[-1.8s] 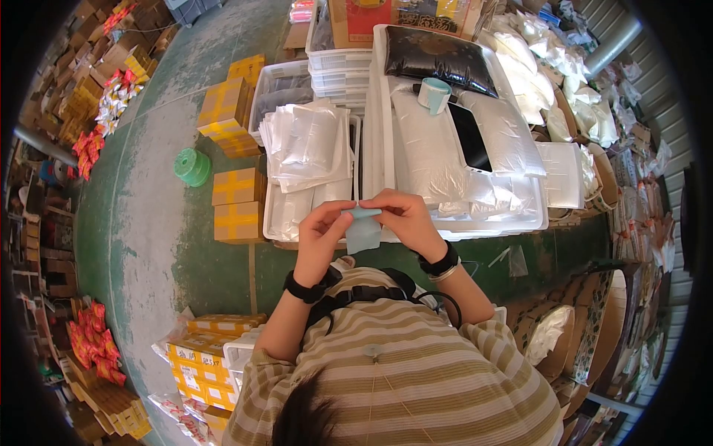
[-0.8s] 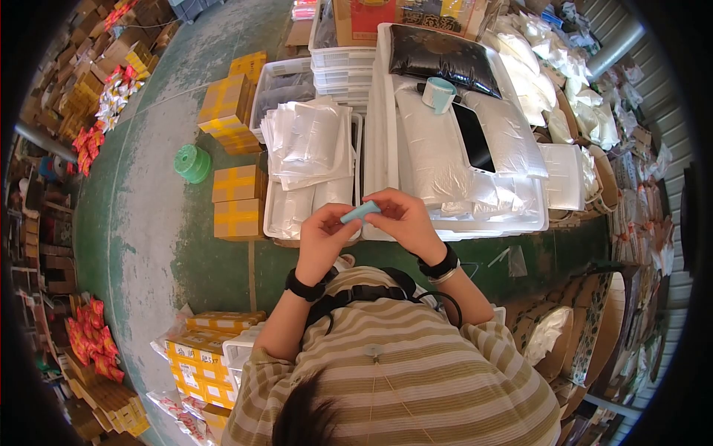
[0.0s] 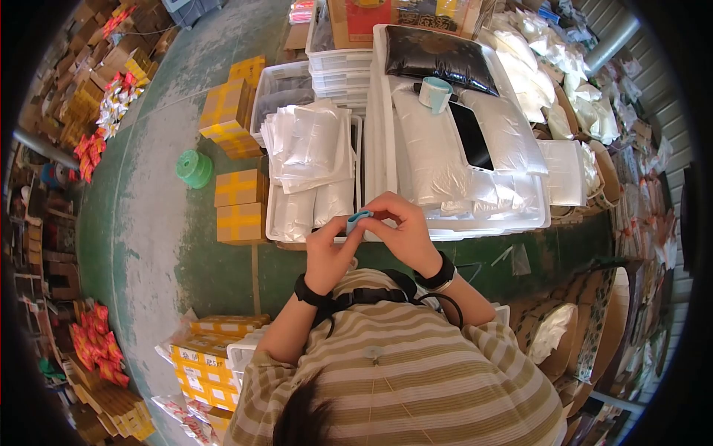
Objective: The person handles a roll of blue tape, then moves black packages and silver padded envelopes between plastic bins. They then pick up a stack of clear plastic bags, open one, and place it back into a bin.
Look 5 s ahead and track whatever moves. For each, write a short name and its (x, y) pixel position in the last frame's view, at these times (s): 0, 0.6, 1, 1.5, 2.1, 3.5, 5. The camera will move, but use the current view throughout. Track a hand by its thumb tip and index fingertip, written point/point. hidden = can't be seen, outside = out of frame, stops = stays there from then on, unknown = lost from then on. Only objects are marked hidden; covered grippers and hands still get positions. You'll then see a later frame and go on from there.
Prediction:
light blue tape strip: (358, 220) (370, 239) (362, 233) (365, 236) (365, 238) (352, 250) (360, 237)
left hand: (360, 231)/(357, 219) (368, 260)/(369, 230) (370, 247)/(369, 225) (366, 237)/(365, 221) (365, 241)/(364, 225) (340, 244)/(357, 237) (344, 245)/(359, 233)
right hand: (365, 222)/(366, 213) (378, 240)/(373, 232) (376, 238)/(366, 224) (373, 245)/(371, 223) (372, 245)/(367, 228) (359, 272)/(343, 230) (361, 252)/(361, 225)

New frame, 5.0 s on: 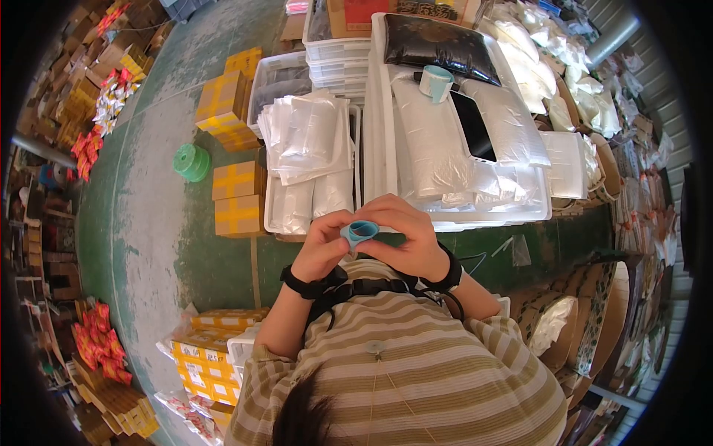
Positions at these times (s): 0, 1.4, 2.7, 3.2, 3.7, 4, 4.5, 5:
light blue tape strip: (360, 232) (357, 224) (351, 223) (339, 239) (374, 230) (394, 225) (448, 295) (482, 343)
left hand: (342, 240)/(359, 226) (336, 225)/(346, 219) (350, 227)/(347, 221) (334, 243)/(333, 242) (343, 216)/(341, 218) (381, 237)/(380, 238) (460, 326)/(451, 324) (476, 334)/(468, 335)
right hand: (361, 248)/(360, 219) (370, 219)/(361, 214) (359, 226)/(361, 222) (343, 236)/(347, 245) (350, 219)/(354, 220) (395, 227)/(399, 229) (472, 332)/(467, 331) (490, 352)/(487, 348)

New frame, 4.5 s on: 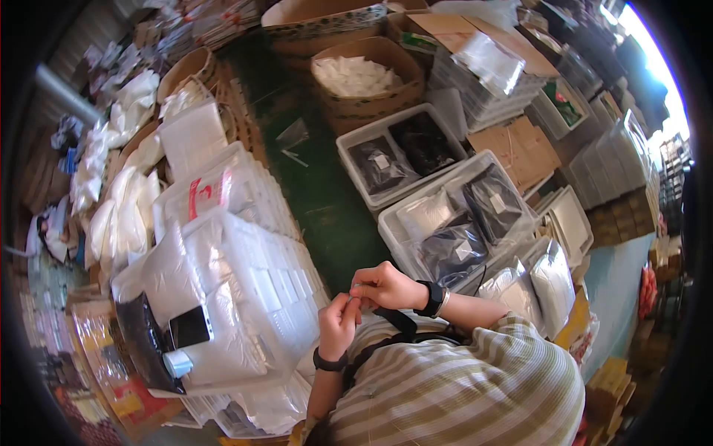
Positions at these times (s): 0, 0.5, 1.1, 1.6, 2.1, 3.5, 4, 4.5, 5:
light blue tape strip: (331, 318) (371, 236) (323, 261) (186, 384) hidden hidden hidden hidden hidden
black package in clear bag: (451, 251) (451, 251) (451, 251) (451, 251) (451, 251) (451, 251) (453, 254) (455, 251) (486, 223)
left hand: (355, 298)/(357, 308) (364, 252)/(368, 258) (323, 273)/(319, 273) (185, 377)/(180, 378) (166, 354)/(165, 349) (407, 244)/(399, 236) (408, 254)/(400, 255) (415, 242)/(407, 242) (457, 197)/(451, 200)
right hand: (354, 292)/(357, 293) (378, 222)/(376, 226) (325, 260)/(316, 256) (327, 273)/(321, 273) (396, 229)/(390, 231) (450, 285)/(454, 295) (439, 289)/(438, 306) (431, 300)/(426, 303) (493, 268)/(489, 271)

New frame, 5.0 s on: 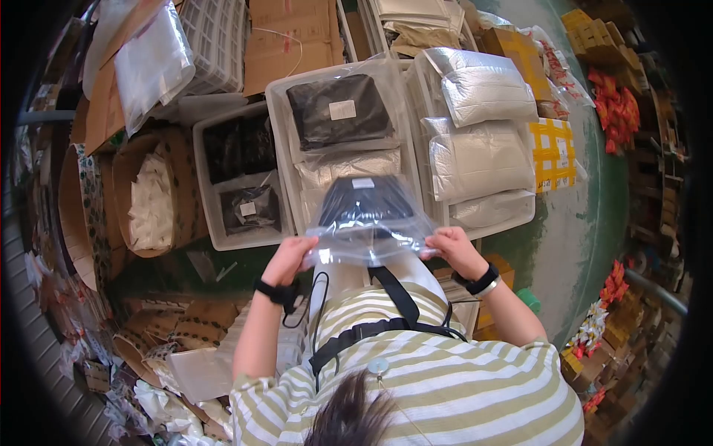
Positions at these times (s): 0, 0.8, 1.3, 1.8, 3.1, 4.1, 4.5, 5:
black package in clear bag: (365, 207) (366, 249) (370, 248) (370, 250) (370, 251) (243, 212) stops
left hand: (315, 237)/(317, 250) (327, 278)/(318, 293) (339, 247)/(336, 256) (342, 237)/(345, 246) (343, 250)/(329, 252) (231, 226)/(236, 235) (235, 224)/(240, 236) (219, 227)/(222, 226)
right hand: (428, 239)/(429, 248) (421, 266)/(421, 276) (414, 238)/(414, 252) (387, 232)/(381, 243) (382, 233)/(396, 231) (224, 201)/(228, 186) (227, 200)/(228, 188) (222, 190)/(223, 188)

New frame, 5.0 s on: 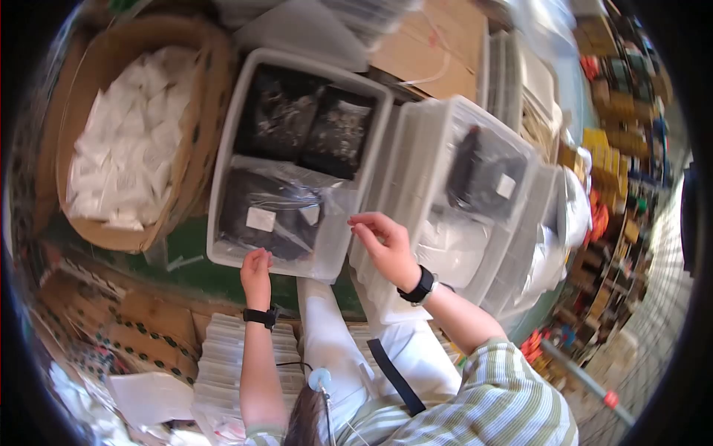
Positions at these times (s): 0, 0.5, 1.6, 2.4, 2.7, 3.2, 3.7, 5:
black package in clear bag: (488, 175) (488, 175) (487, 179) (454, 259) (453, 255) (464, 256) (408, 304) (265, 227)
left hand: (263, 252)/(264, 249) (473, 209)/(456, 195) (493, 175)/(464, 165) (440, 251)/(418, 255) (439, 235)/(419, 240) (459, 259)/(430, 257) (346, 324)/(353, 316) (236, 262)/(240, 268)
right hand: (359, 229)/(354, 221) (530, 213)/(531, 206) (528, 203)/(525, 202) (501, 254)/(492, 256) (500, 236)/(479, 236) (501, 248)/(486, 244) (464, 274)/(457, 261) (278, 196)/(290, 163)

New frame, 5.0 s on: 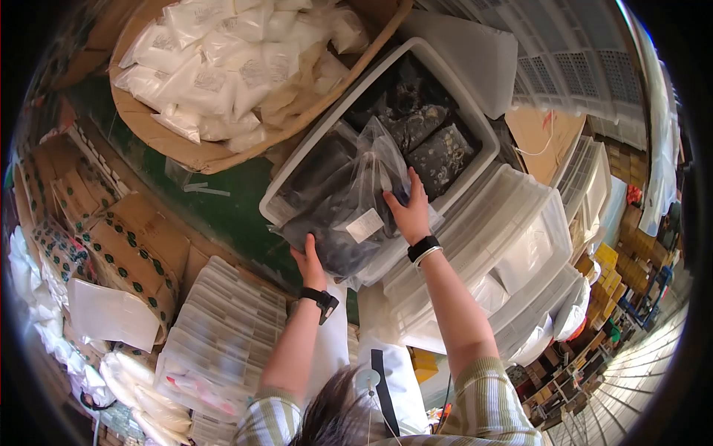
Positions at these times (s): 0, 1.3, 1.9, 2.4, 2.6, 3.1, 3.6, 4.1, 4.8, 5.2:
black package in clear bag: (351, 212) (374, 219) stops
silver padded envelope: (533, 340) (533, 340) (533, 340) (530, 347) (530, 349) (534, 382) (517, 390) (536, 391) (499, 311) (498, 308)
left hand: (307, 235)/(296, 237) (447, 298)/(437, 284) (420, 331)/(414, 319) (378, 360)/(373, 357) (371, 358)/(367, 356) (488, 358)/(476, 349) (505, 369)/(499, 371) (537, 383)/(538, 370) (471, 322)/(467, 316) (459, 323)/(455, 316)
right hand: (389, 194)/(414, 169) (464, 311)/(487, 291) (497, 352)/(495, 344) (522, 352)/(513, 348) (518, 355)/(513, 356) (524, 399)/(519, 401) (512, 420)/(506, 423) (551, 409)/(545, 418) (471, 361)/(466, 370) (543, 287)/(534, 284)

